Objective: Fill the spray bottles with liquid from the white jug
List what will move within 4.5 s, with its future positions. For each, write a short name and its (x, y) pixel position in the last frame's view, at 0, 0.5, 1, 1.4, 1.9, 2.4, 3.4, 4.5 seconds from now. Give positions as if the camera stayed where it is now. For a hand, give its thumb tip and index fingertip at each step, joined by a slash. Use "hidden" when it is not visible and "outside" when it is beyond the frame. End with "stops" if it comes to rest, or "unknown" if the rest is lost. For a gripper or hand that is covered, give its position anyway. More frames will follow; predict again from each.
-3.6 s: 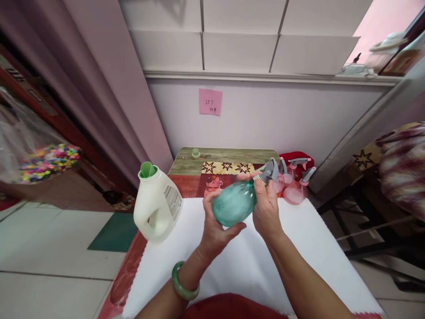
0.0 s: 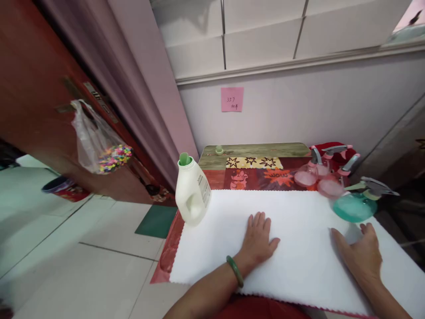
left hand: (279, 241)/(270, 220) (277, 242)/(270, 221) (243, 231)/(243, 235) (258, 228)/(251, 209) (250, 228)/(245, 211) (225, 244)/(215, 225) (299, 238)/(291, 238) (279, 206)/(273, 186)
right hand: (334, 231)/(361, 222) (336, 228)/(359, 223) (337, 232)/(335, 226) (336, 231)/(331, 231) (333, 235)/(337, 225) (363, 252)/(384, 242) (275, 224)/(284, 246) (292, 192)/(268, 178)

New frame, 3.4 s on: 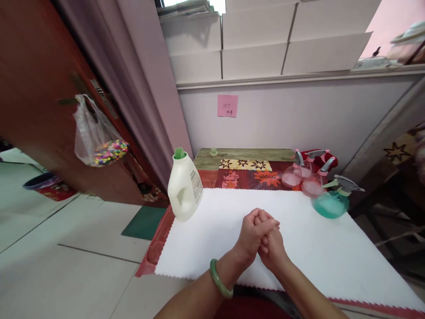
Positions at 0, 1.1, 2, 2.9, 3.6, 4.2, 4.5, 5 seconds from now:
white jug with green spout: (185, 187) (185, 187) (185, 187) (185, 187) (213, 181) (235, 176) (234, 177) (240, 179)
left hand: (276, 220)/(271, 222) (260, 193)/(257, 178) (248, 178)/(252, 156) (242, 182)/(250, 161) unknown
right hand: (257, 211)/(265, 231) (270, 179)/(253, 172) (275, 177)/(273, 151) (265, 182)/(265, 160) (278, 214)/(285, 204) (334, 208)/(345, 204) (323, 200)/(355, 198) (313, 201)/(343, 202)

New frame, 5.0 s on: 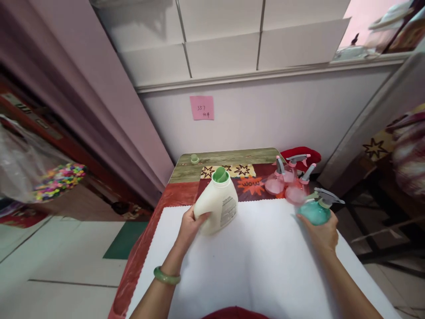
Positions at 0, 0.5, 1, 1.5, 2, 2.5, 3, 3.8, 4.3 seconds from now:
teal translucent spray bottle: (314, 213) (316, 219) (296, 215) (292, 216) (267, 213) (252, 244) (244, 225) (239, 215) (240, 213)
grey and pale green trigger spray head: (327, 198) (340, 203) (318, 198) (315, 198) (272, 187) (249, 205) (240, 190) (225, 179) (150, 148)
white jug with green spout: (217, 203) (207, 198) (217, 194) (217, 196) (216, 196) (214, 200) stops
left hand: (209, 213)/(207, 205) (224, 218)/(219, 210) (246, 218)/(230, 203) (219, 210)/(188, 178) (221, 208)/(187, 187) (251, 216)/(265, 205) (256, 207)/(245, 196) (241, 194)/(225, 189) (154, 155)/(156, 156)
right hand: (298, 213)/(327, 212) (300, 218)/(326, 216) (283, 218)/(303, 210) (278, 220)/(296, 209) (258, 223)/(272, 200) (271, 268)/(238, 226) (235, 245)/(240, 203) (226, 229)/(242, 197) (228, 228)/(243, 198)

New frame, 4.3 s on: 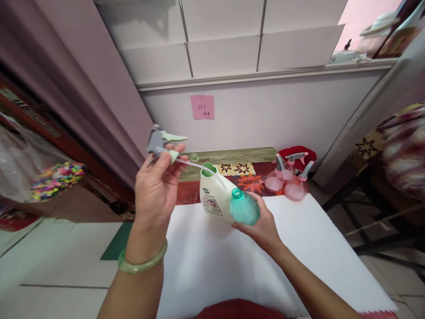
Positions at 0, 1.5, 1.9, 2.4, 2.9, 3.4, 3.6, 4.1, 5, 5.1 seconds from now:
teal translucent spray bottle: (244, 208) (232, 171) (231, 169) (231, 168) (233, 166) (234, 165) (235, 164) (235, 163) (233, 160) (231, 160)
grey and pale green trigger spray head: (161, 144) (184, 183) stops
left hand: (167, 151)/(169, 151) (182, 186)/(187, 185) stops
right hand: (234, 223)/(247, 194) (235, 183)/(230, 159) (233, 180)/(228, 156) (234, 177)/(228, 155) (241, 175)/(231, 153) (242, 173)/(231, 152) (243, 171)/(231, 151) (247, 167)/(231, 149) (247, 162)/(227, 149) (247, 162)/(226, 150)

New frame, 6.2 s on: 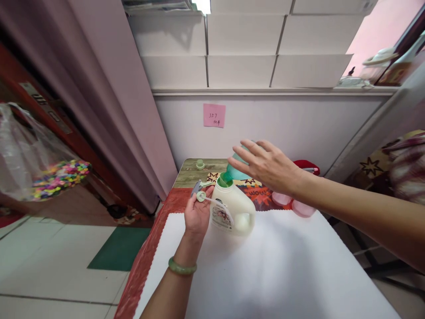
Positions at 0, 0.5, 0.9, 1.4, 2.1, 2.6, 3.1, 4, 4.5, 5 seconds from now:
teal translucent spray bottle: (239, 166) (232, 159) (230, 157) (231, 157) (232, 157) (244, 172) (272, 205) (263, 228) (257, 238) (246, 233)
grey and pale green trigger spray head: (199, 191) (199, 190) (199, 190) (199, 190) (200, 190) (193, 191) (175, 184) (214, 186) (222, 196) (207, 195)
left hand: (196, 193)/(203, 190) (196, 193)/(203, 191) (196, 194)/(204, 190) (197, 193)/(204, 191) (197, 193)/(204, 190) (191, 193)/(199, 191) (176, 186)/(183, 186) (217, 193)/(220, 190) (228, 198)/(229, 192) (212, 200)/(218, 196)
right hand: (253, 165)/(231, 163) (240, 168)/(220, 174) (241, 168)/(216, 175) (240, 167)/(219, 174) (243, 171)/(215, 174) (256, 175)/(237, 165) (265, 215)/(273, 187) (258, 245)/(266, 213) (261, 241)/(255, 213) (248, 261)/(258, 220)

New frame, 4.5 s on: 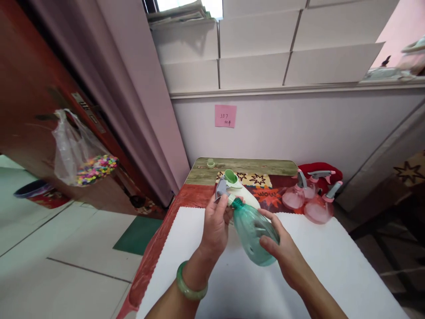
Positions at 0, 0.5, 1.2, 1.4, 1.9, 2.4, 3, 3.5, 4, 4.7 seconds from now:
teal translucent spray bottle: (256, 233) (246, 228) (240, 240) (239, 240) (239, 240) (244, 246) (248, 251) (242, 263) (232, 271) (236, 268)
grey and pale green trigger spray head: (223, 191) (209, 188) (200, 198) (200, 196) (201, 197) (204, 198) (207, 208) (210, 214) (203, 224) (202, 228)
left hand: (228, 192)/(231, 187) (213, 192)/(220, 190) (206, 203)/(209, 203) (207, 204)/(209, 203) (208, 206)/(212, 203) (212, 209)/(215, 205) (216, 212)/(216, 212) (213, 226)/(221, 222) (207, 235)/(214, 231) (205, 235)/(213, 224)
right hand: (258, 236)/(257, 211) (244, 253)/(259, 216) (250, 251)/(252, 247) (251, 254)/(247, 249) (242, 257)/(259, 237) (248, 262)/(264, 243) (262, 262)/(249, 273) (241, 295)/(256, 245) (250, 261)/(223, 266) (227, 296)/(252, 260)

